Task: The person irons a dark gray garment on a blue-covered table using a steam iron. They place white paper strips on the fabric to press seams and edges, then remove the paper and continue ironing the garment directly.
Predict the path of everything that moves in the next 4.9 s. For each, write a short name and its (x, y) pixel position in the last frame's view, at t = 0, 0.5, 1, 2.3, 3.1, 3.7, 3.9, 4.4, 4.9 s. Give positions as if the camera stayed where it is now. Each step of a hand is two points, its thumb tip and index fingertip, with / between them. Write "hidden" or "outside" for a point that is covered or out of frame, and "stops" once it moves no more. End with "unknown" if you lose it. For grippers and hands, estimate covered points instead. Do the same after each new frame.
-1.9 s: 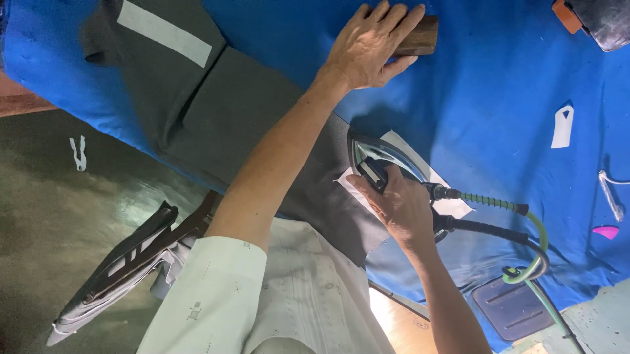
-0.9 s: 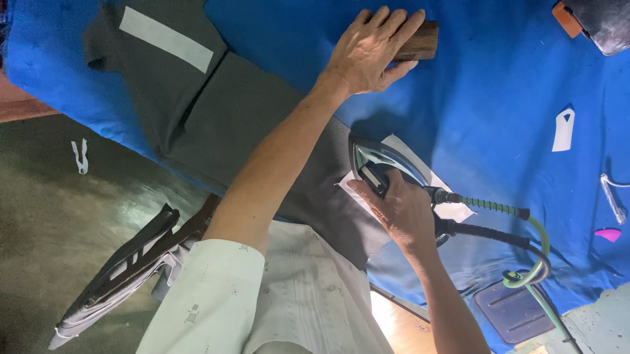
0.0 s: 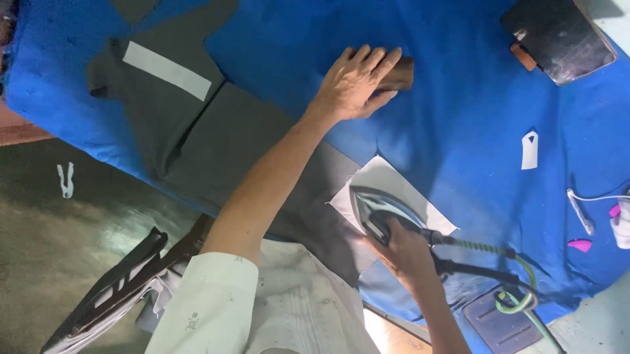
steam iron: (387, 220) (370, 202) (383, 209) (420, 241) (418, 230) (410, 233) (412, 240) (419, 247) (453, 286)
wooden block: (382, 73) (363, 68) (383, 75) (381, 186) (370, 163) (374, 142) (372, 142) (374, 141) (410, 223)
left hand: (396, 90)/(398, 49) (396, 90)/(395, 48) (395, 91)/(398, 49) (365, 192)/(401, 177) (360, 166)/(376, 139) (372, 145)/(381, 112) (372, 144)/(381, 113) (371, 146)/(380, 113) (370, 215)/(405, 206)
right hand: (378, 236)/(361, 232) (357, 222)/(352, 217) (357, 223)/(362, 219) (388, 258)/(404, 245) (372, 245)/(395, 232) (368, 245)/(394, 236) (372, 254)/(395, 242) (376, 261)/(401, 253) (439, 281)/(440, 291)

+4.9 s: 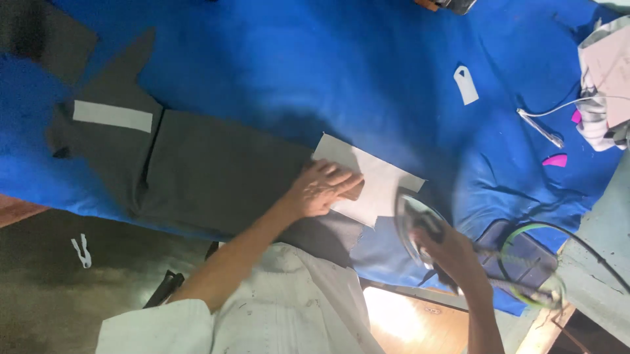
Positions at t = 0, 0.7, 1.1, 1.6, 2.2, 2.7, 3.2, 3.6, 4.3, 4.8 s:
steam iron: (425, 236) (492, 274) (495, 266) (497, 271) stops
wooden block: (335, 180) (358, 184) (384, 203) (351, 118) (328, 66) stops
white pressing sheet: (364, 181) (364, 181) (364, 181) (364, 181) (355, 179) (345, 153) (336, 112) (263, 18) stops
dark gray garment panel: (202, 169) (202, 169) (202, 169) (202, 169) (202, 169) (202, 169) (202, 169) (229, 183) (240, 185) (230, 185)
left hand: (339, 196)/(363, 176) (368, 207)/(384, 195) (388, 220)/(408, 206) (370, 166)/(386, 136) (356, 201)/(359, 203) (345, 142)/(344, 142) (330, 70)/(330, 73) (187, 13)/(193, 11) (101, 116)/(110, 90) (92, 134)/(83, 132)
right hand: (414, 236)/(423, 247) (543, 252)/(511, 268) (480, 256)/(534, 279) (481, 263)/(545, 279) (521, 302)/(544, 308) (383, 222)/(403, 209) (344, 213)/(394, 202) (369, 225)/(400, 219) (369, 210)/(382, 209) (372, 263)/(365, 272)

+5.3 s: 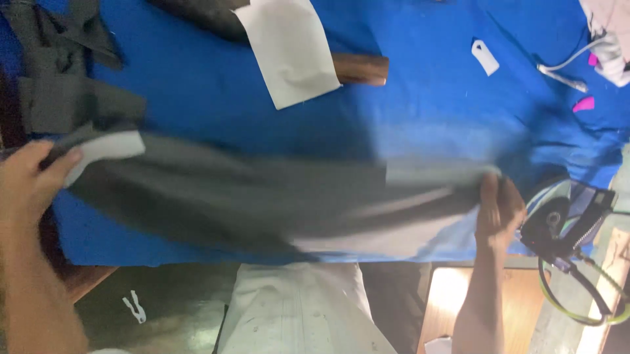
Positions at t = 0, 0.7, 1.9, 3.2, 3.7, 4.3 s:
steam iron: (563, 218) (563, 218) (560, 216) (395, 141) (409, 142) (410, 141)
dark gray garment panel: (276, 197) (266, 134) (270, 170) (266, 165) stops
left hand: (79, 154)/(55, 167) (144, 162)/(131, 173) (241, 181)/(225, 167) (235, 157)/(225, 138) stops
right hand: (493, 176)/(491, 202) (390, 220)/(406, 226) (589, 195)/(576, 221) (390, 156)/(399, 153) (421, 150)/(391, 152) (411, 152)/(401, 149)

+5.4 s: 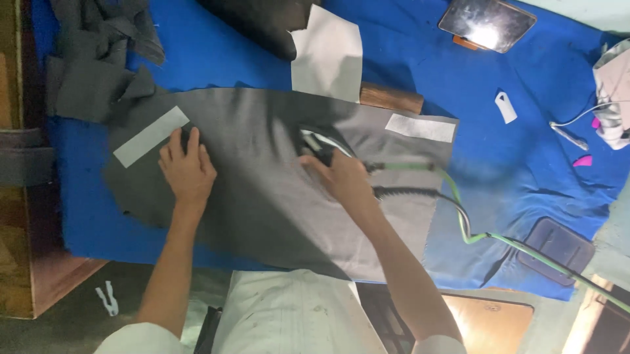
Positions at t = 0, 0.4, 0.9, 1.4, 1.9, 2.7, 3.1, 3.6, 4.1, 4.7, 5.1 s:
steam iron: (333, 159) (416, 208) (372, 202) (251, 153) (273, 179) (446, 217) (459, 255) (256, 215) (183, 230) (314, 199) (237, 170)
left hand: (200, 148)/(198, 131) (257, 162)/(256, 143) (251, 178)/(254, 160) (166, 183)/(155, 163) (154, 181)/(142, 160) (147, 186)/(136, 164) (158, 202)/(149, 187) (154, 204)/(139, 185) (117, 209)/(104, 192) (164, 206)/(156, 187) (160, 198)/(151, 180)
right hand: (303, 161)/(332, 170) (411, 202)/(429, 213) (355, 219)/(379, 209) (221, 143)/(261, 153) (239, 185)/(279, 182) (451, 199)/(458, 215) (469, 237)/(469, 257) (220, 226)/(261, 223) (155, 263)/(185, 238) (291, 208)/(322, 207) (199, 193)/(246, 177)

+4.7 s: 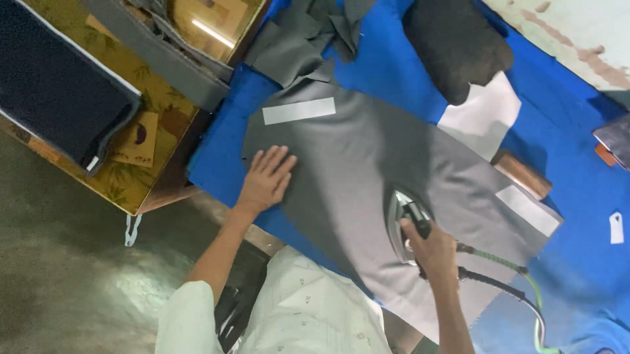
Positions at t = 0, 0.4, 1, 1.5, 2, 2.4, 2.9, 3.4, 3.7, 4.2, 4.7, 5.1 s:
steam iron: (413, 228) (377, 173) (436, 207) (500, 268) (520, 294) (610, 345) (610, 345) (610, 345) (610, 345) (597, 344) (454, 276) (373, 206)
dark gray garment panel: (389, 197) (389, 197) (389, 197) (389, 197) (389, 197) (389, 197) (395, 187) (399, 188) (393, 180) stops
left hand: (286, 173)/(292, 155) (287, 165)/(291, 147) (318, 171)/(320, 152) (344, 177)/(346, 155) (345, 175)/(345, 153) (336, 153)/(322, 143) (338, 126)/(328, 128) (321, 196)/(331, 179) (314, 195)/(310, 176) (331, 219)/(328, 200) (369, 218)/(376, 199) (297, 180)/(296, 163)
right hand: (396, 226)/(418, 238) (345, 177)/(379, 182) (410, 204)/(435, 213) (485, 269)/(506, 283) (545, 294)/(556, 307) (534, 290)/(543, 294) (515, 254)/(525, 264) (468, 300)/(488, 294) (528, 328)/(561, 335) outside/(608, 343) (441, 287)/(449, 275) (359, 220)/(366, 212)

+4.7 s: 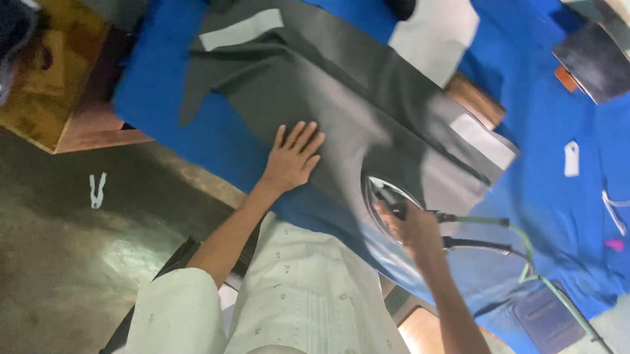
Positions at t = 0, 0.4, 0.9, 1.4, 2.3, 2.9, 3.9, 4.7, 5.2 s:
steam iron: (402, 210) (319, 140) (315, 129) (422, 200) (438, 208) (377, 175) (399, 210) (366, 194) (461, 247)
left hand: (316, 155)/(321, 132) (236, 114)/(231, 94) (234, 124)/(234, 105) (263, 130)/(266, 112) (258, 124)/(262, 108) (240, 118)/(244, 104) (291, 117)/(290, 90) (328, 134)/(327, 108) (337, 145)/(339, 118)
right hand: (386, 221)/(396, 210) (301, 154)/(310, 146) (315, 137)/(303, 119) (422, 210)/(403, 197) (424, 207)/(442, 225) (359, 190)/(375, 183) (383, 213)/(403, 221) (402, 207)/(416, 225) (484, 226)/(464, 249)

